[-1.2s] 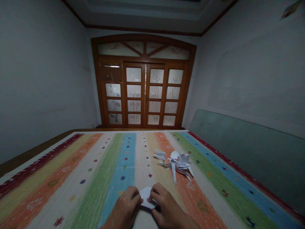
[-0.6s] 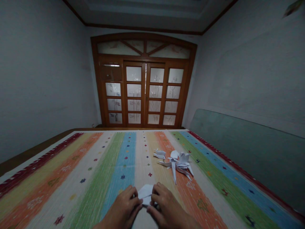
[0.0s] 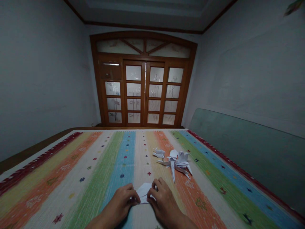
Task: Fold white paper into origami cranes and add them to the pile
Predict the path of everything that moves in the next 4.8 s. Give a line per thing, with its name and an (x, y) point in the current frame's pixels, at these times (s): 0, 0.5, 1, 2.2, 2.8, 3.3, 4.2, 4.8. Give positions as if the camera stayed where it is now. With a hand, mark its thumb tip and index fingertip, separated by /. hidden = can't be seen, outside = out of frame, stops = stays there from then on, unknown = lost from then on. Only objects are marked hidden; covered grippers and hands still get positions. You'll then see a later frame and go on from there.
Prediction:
left hand: (133, 202)/(140, 205) (128, 204)/(134, 205) (134, 189)/(137, 188) (140, 197)/(144, 199) (135, 197)/(144, 192) (135, 202)/(143, 201) (134, 208)/(136, 209) (140, 190)/(142, 191)
right hand: (150, 198)/(147, 198) (150, 198)/(145, 198) (150, 199)/(145, 198) (151, 200)/(144, 191) (152, 199)/(141, 195) (151, 203)/(143, 201) (147, 197)/(144, 198) (150, 193)/(143, 193)

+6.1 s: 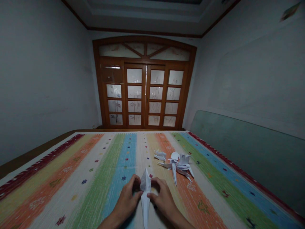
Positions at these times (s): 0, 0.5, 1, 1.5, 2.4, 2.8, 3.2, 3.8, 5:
left hand: (142, 192)/(141, 187) (147, 187)/(140, 187) (149, 190)/(140, 192) (150, 191)/(142, 202) (146, 189)/(142, 185) (147, 190)/(145, 193) (147, 190)/(143, 189) (147, 190)/(143, 192) (144, 193)/(143, 193)
right hand: (148, 195)/(149, 183) (146, 188)/(151, 186) (144, 190)/(148, 197) (146, 192)/(148, 201) (149, 186)/(150, 196) (146, 190)/(146, 195) (146, 192)/(143, 192) (145, 192)/(144, 193) (147, 193)/(144, 192)

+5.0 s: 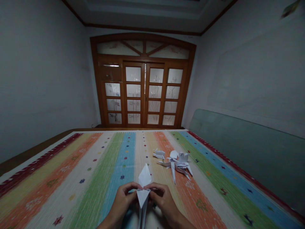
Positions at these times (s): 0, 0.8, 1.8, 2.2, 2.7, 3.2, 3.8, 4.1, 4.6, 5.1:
white paper origami crane: (143, 191) (144, 194) (144, 180) (145, 182) (146, 188) (146, 188) (146, 186) (145, 187) (144, 189) (143, 192)
left hand: (143, 192)/(142, 192) (142, 196)/(142, 197) (142, 196)/(145, 185) (140, 195)/(146, 188) (137, 196)/(144, 192) (141, 200)/(145, 201) (141, 191)/(141, 180) (142, 192)/(142, 183) (141, 193)/(141, 183) (143, 195)/(138, 197)
right hand: (146, 191)/(143, 191) (146, 193)/(142, 198) (146, 198)/(145, 187) (151, 194)/(146, 192) (152, 197)/(146, 195) (154, 199)/(147, 199) (153, 201)/(147, 199) (153, 201)/(147, 200) (153, 203)/(146, 204) (153, 205)/(146, 205)

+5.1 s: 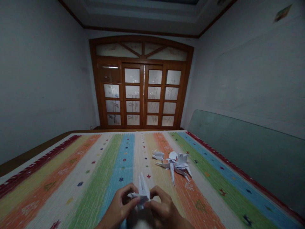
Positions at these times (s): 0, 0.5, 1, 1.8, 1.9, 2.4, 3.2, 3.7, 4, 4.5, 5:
white paper origami crane: (142, 194) (143, 193) (142, 193) (143, 192) (143, 192) (143, 193) (141, 192) (140, 194) (136, 195) (138, 195) (141, 195)
left hand: (142, 197)/(137, 200) (141, 198)/(137, 210) (141, 199)/(141, 204) (138, 201)/(142, 200) (138, 200)/(143, 202) (139, 200)/(142, 197) (141, 203)/(138, 183) (140, 208)/(139, 187) (138, 203)/(137, 188) (138, 203)/(138, 190) (137, 209)/(140, 192)
right hand: (152, 207)/(145, 208) (148, 207)/(144, 209) (146, 207)/(140, 207) (147, 208)/(142, 211) (147, 208)/(141, 211) (146, 209)/(142, 212) (148, 210)/(141, 206) (147, 211)/(139, 208) (143, 212)/(137, 211) (157, 198)/(146, 190) (155, 197)/(147, 193)

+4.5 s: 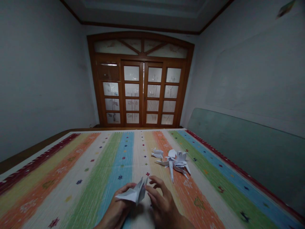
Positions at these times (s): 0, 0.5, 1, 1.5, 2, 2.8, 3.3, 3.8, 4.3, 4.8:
white paper origami crane: (137, 193) (140, 193) (139, 193) (138, 194) (142, 199) (135, 194) (138, 196) (139, 199) (141, 198) (140, 193)
right hand: (156, 196)/(145, 188) (154, 194)/(146, 190) (155, 190)/(148, 191) (156, 190)/(149, 191) (156, 196)/(148, 197) (144, 198)/(140, 195) (143, 195)/(143, 188) (142, 197)/(143, 196) (146, 196)/(146, 201) (150, 193)/(146, 183)

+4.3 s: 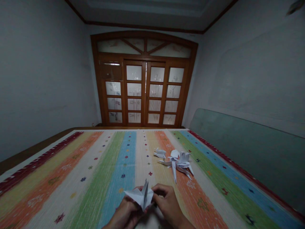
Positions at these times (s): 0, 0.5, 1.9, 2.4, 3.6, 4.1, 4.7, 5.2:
white paper origami crane: (143, 197) (143, 192) (143, 190) (145, 191) (146, 198) (147, 205) stops
left hand: (144, 208)/(144, 186) (142, 201)/(139, 188) (142, 193)/(138, 189) (147, 199)/(140, 192) (144, 201)/(143, 197) (146, 204)/(144, 202) (147, 203)/(144, 200) (148, 200)/(145, 201)
right hand: (149, 195)/(148, 200) (152, 193)/(149, 183) (151, 194)/(151, 198) (151, 188)/(151, 190) (157, 190)/(155, 194) (157, 199)/(156, 203) (157, 199)/(155, 201) (158, 199)/(158, 203)

